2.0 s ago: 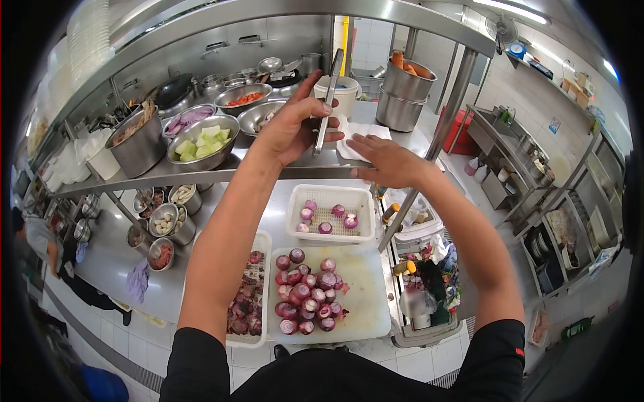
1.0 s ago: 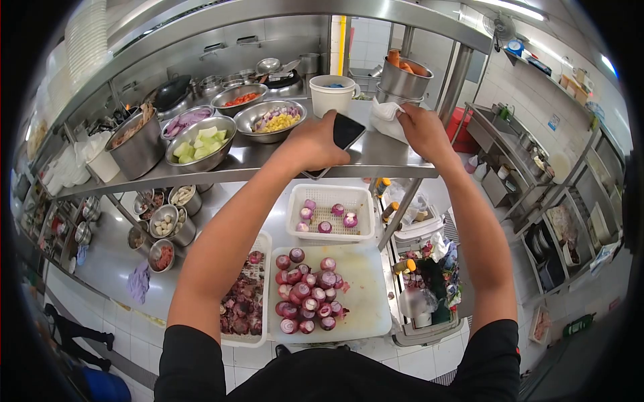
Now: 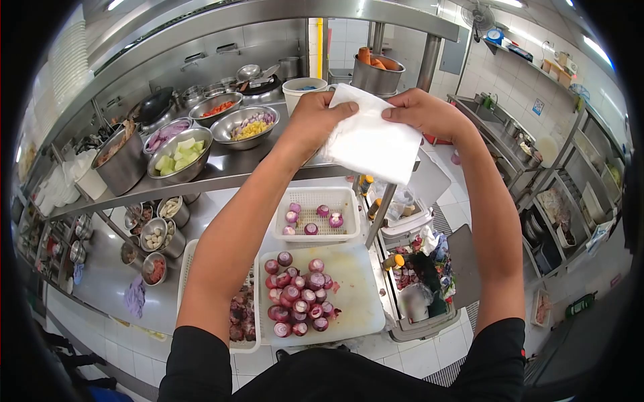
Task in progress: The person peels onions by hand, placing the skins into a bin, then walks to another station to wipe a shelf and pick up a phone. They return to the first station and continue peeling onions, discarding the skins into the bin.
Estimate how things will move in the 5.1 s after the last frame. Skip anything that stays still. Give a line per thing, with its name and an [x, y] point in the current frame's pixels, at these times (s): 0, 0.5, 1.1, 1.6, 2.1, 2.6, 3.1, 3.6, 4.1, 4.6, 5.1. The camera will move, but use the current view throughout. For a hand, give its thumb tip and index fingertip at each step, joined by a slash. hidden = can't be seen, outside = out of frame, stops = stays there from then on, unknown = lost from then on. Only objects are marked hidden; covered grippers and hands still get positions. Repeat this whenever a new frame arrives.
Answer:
black smartphone: [304, 154] [303, 161] [303, 161] [308, 140] [282, 170] [353, 122] [357, 139] [357, 139] [368, 132] [367, 134] [364, 134]
white paper towel: [370, 136] [355, 110] [352, 107] [369, 101] [346, 133] [367, 148] stops
left hand: [358, 106]/[356, 103] [325, 80]/[332, 86] [310, 84]/[319, 100] [316, 152]/[296, 141] [279, 192]/[257, 148] [349, 135]/[347, 103] [377, 96]/[367, 66] [378, 79]/[372, 49] [359, 147]/[348, 122] [361, 139]/[349, 112] [242, 285]/[246, 300]
right hand: [385, 116]/[383, 118] [378, 91]/[372, 95] [380, 82]/[375, 94] [390, 76]/[392, 83] [364, 108]/[371, 110] [391, 130]/[396, 126] [435, 138]/[432, 136] [451, 163]/[447, 161] [439, 182]/[434, 181] [427, 197]/[421, 195] [362, 291]/[359, 286]

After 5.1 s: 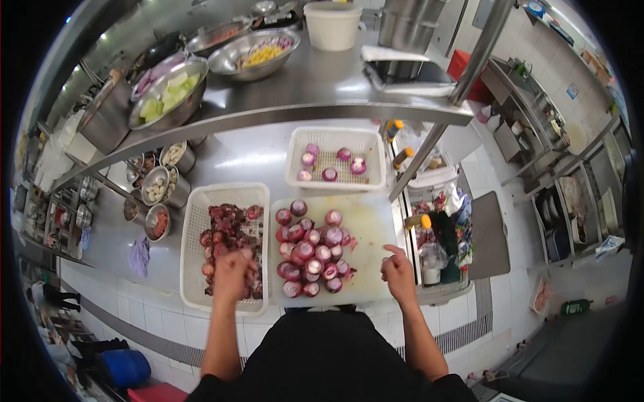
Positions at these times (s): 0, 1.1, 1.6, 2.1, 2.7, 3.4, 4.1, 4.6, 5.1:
red onion: hidden [342, 236] [420, 254] [449, 264] [464, 252] [459, 253] [464, 258] [456, 258] [463, 257]
left hand: [248, 247]/[252, 264] [336, 242]/[324, 224] [366, 254]/[360, 223] [381, 262]/[371, 222] [386, 251]/[378, 221] [392, 248]/[383, 221] [389, 258]/[390, 231] [377, 243]/[393, 228] [395, 249]/[396, 229]
right hand: [385, 256]/[381, 249] [381, 250]/[379, 246] [377, 251]/[374, 233] [388, 254]/[386, 233] [401, 247]/[396, 234] [400, 248]/[397, 223] [408, 239]/[405, 230] [427, 228]/[426, 221] [407, 252]/[407, 234]

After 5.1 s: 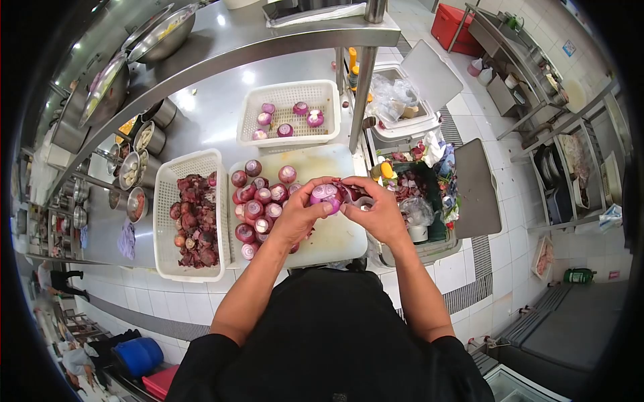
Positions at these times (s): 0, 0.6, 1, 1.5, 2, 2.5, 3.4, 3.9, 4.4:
red onion: [325, 198] [322, 198] [314, 197] [325, 191] [317, 180] [276, 120] stops
red onion: [288, 174] [288, 174] [288, 174] [288, 174] [288, 174] [287, 173] [305, 195] [311, 196] [312, 201]
left hand: [328, 199]/[334, 177] [336, 206]/[331, 178] [305, 189]/[328, 176] [336, 199]/[328, 174] [318, 178]/[318, 166] [291, 167]/[277, 158] [316, 207]/[310, 174] [321, 208]/[314, 173] [300, 198]/[318, 181]
right hand: [344, 204]/[343, 182] [346, 203]/[341, 182] [378, 173]/[378, 160] [350, 202]/[351, 197] [400, 166]/[396, 167] [443, 168]/[442, 166] [324, 203]/[319, 180] [333, 198]/[331, 185] [337, 188]/[335, 176]

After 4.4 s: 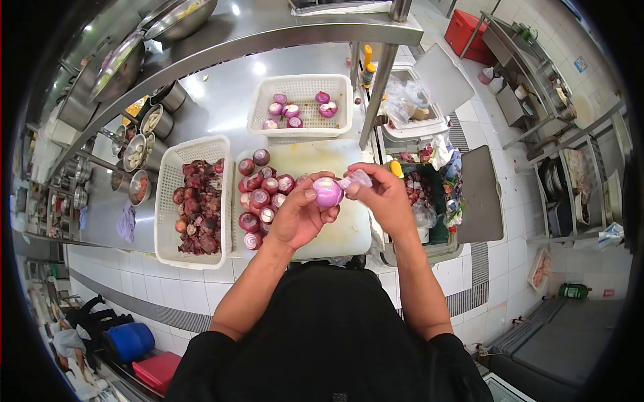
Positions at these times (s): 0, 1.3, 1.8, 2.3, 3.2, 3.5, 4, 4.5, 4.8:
red onion: [326, 192] [332, 187] [331, 186] [337, 183] [313, 101] stops
red onion: [262, 157] [262, 157] [262, 157] [262, 157] [263, 155] [263, 155] [322, 180] [323, 188] [326, 191]
left hand: [313, 189]/[331, 173] [340, 194]/[336, 174] [330, 195]/[333, 172] [331, 189]/[335, 171] [280, 132]/[269, 128] [268, 158]/[255, 152] [318, 195]/[325, 159] [330, 204]/[329, 165] [333, 206]/[333, 169]
right hand: [350, 181]/[349, 169] [345, 197]/[345, 181] [348, 183]/[347, 175] [356, 184]/[355, 172] [415, 189]/[411, 188] [430, 186]/[430, 189] [342, 190]/[339, 167] [341, 199]/[339, 174] [343, 200]/[341, 177]

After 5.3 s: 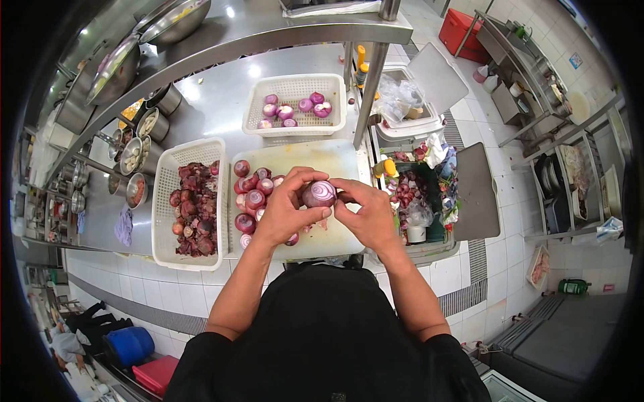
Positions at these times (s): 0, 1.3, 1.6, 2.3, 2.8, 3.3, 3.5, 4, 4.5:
red onion: [319, 195] [322, 184] [322, 185] [319, 185] [319, 186] [324, 189] [327, 192] [297, 101] [297, 101]
left hand: [327, 208]/[326, 174] [326, 191]/[323, 167] [329, 198]/[329, 171] [328, 187]/[325, 169] [331, 191]/[326, 167] [332, 193]/[328, 171] [321, 183]/[331, 176] [307, 142]/[300, 128] [246, 160]/[239, 157]
right hand: [337, 199]/[334, 178] [335, 196]/[335, 172] [344, 184]/[340, 170] [335, 196]/[334, 171] [339, 194]/[337, 168] [340, 191]/[338, 171] [360, 172]/[357, 167] [426, 188]/[419, 188] [379, 182]/[376, 175]

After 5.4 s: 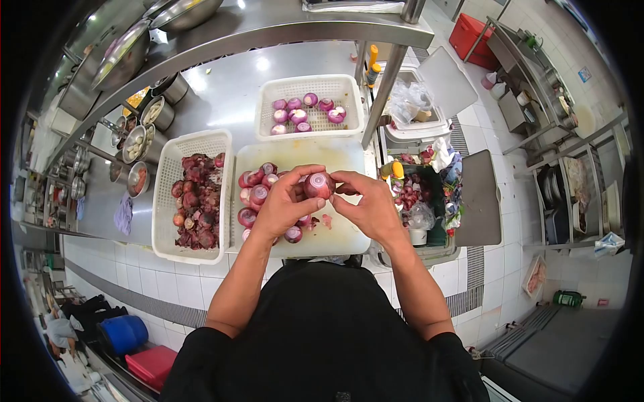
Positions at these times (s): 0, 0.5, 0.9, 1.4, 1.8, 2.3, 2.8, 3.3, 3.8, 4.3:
red onion: [318, 186] [323, 186] [331, 186] [331, 187] [334, 191] [332, 194] [334, 186] [337, 187] [344, 181] [332, 169]
left hand: [324, 199]/[323, 167] [330, 198]/[325, 166] [329, 196]/[329, 167] [329, 196]/[330, 170] [339, 198]/[334, 171] [317, 187]/[341, 174] [336, 184]/[338, 166] [327, 180]/[343, 167] [335, 177]/[344, 161] [312, 158]/[337, 151]
right hand: [335, 197]/[334, 172] [336, 192]/[334, 170] [351, 186]/[348, 172] [360, 181]/[358, 176] [349, 196]/[352, 191] [356, 188]/[358, 185] [360, 180]/[358, 173] [370, 170]/[369, 166] [365, 171]/[365, 167] [426, 168]/[428, 161]

